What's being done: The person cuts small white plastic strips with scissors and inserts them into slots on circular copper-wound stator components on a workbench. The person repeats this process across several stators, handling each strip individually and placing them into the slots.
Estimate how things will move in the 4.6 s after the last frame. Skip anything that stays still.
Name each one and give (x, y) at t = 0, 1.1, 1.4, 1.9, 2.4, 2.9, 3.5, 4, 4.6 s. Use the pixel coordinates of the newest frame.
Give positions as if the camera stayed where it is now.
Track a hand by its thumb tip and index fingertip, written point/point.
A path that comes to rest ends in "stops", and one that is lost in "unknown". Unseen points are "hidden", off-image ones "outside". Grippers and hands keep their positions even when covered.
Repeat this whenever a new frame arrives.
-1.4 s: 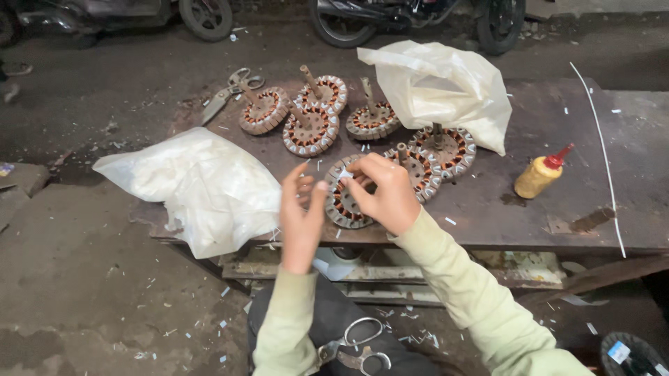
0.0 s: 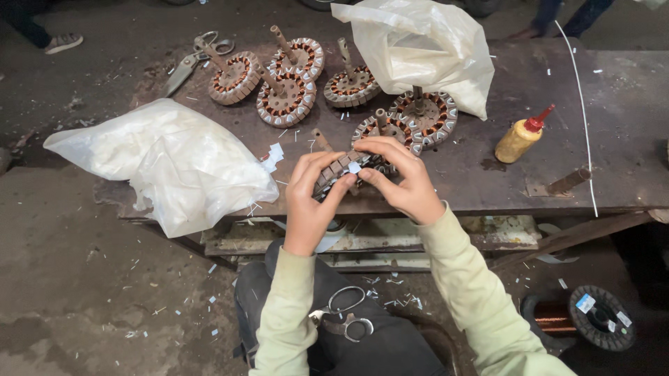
copper-wound stator: (345, 173) (353, 180) (351, 185) (351, 188) (355, 180) (359, 178) (328, 163) (340, 153) (340, 153)
small white plastic strip: (354, 167) (358, 175) (359, 182) (359, 186) (359, 177) (364, 174) (325, 137) hidden hidden
left hand: (350, 179)/(339, 155) (354, 192)/(344, 172) (354, 201)/(345, 179) (356, 204)/(345, 182) (357, 195)/(346, 175) (359, 190)/(352, 171) (305, 145)/(305, 134) (278, 155)/(273, 146) (266, 151)/(265, 140)
right hand: (359, 175)/(357, 146) (363, 185)/(366, 170) (363, 194)/(363, 179) (363, 200)/(366, 184) (367, 189)/(368, 174) (373, 185)/(371, 166) (337, 136)/(332, 116) (335, 298)/(325, 283) (362, 322)/(345, 298)

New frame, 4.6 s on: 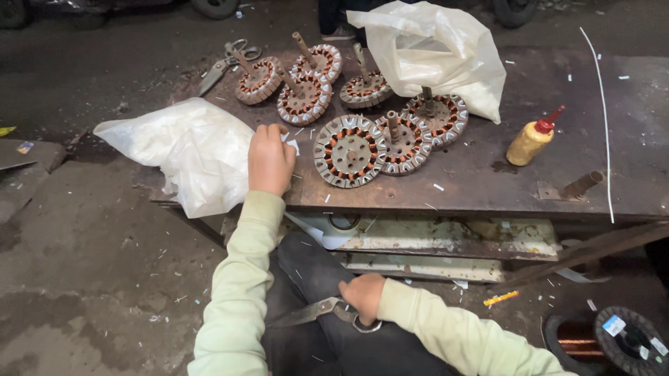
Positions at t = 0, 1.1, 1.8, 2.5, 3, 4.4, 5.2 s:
large metal scissors: (330, 307) (375, 273) (351, 273) (353, 276) (335, 317) (338, 335) (335, 329)
small white plastic strip: (292, 146) (306, 170) (325, 251) (272, 261) (240, 262) (241, 270) (270, 267)
left hand: (284, 144)/(283, 134) (300, 177)/(296, 172) (316, 258)/(309, 248) (286, 259)/(276, 246) (243, 266)/(234, 250) (249, 274)/(235, 262) (249, 264)/(241, 250)
right hand: (366, 316)/(351, 292) (379, 325)/(378, 285) (341, 311)/(351, 284) (346, 315)/(358, 310) (351, 361)/(354, 352) outside/(357, 364) (356, 358)/(351, 359)

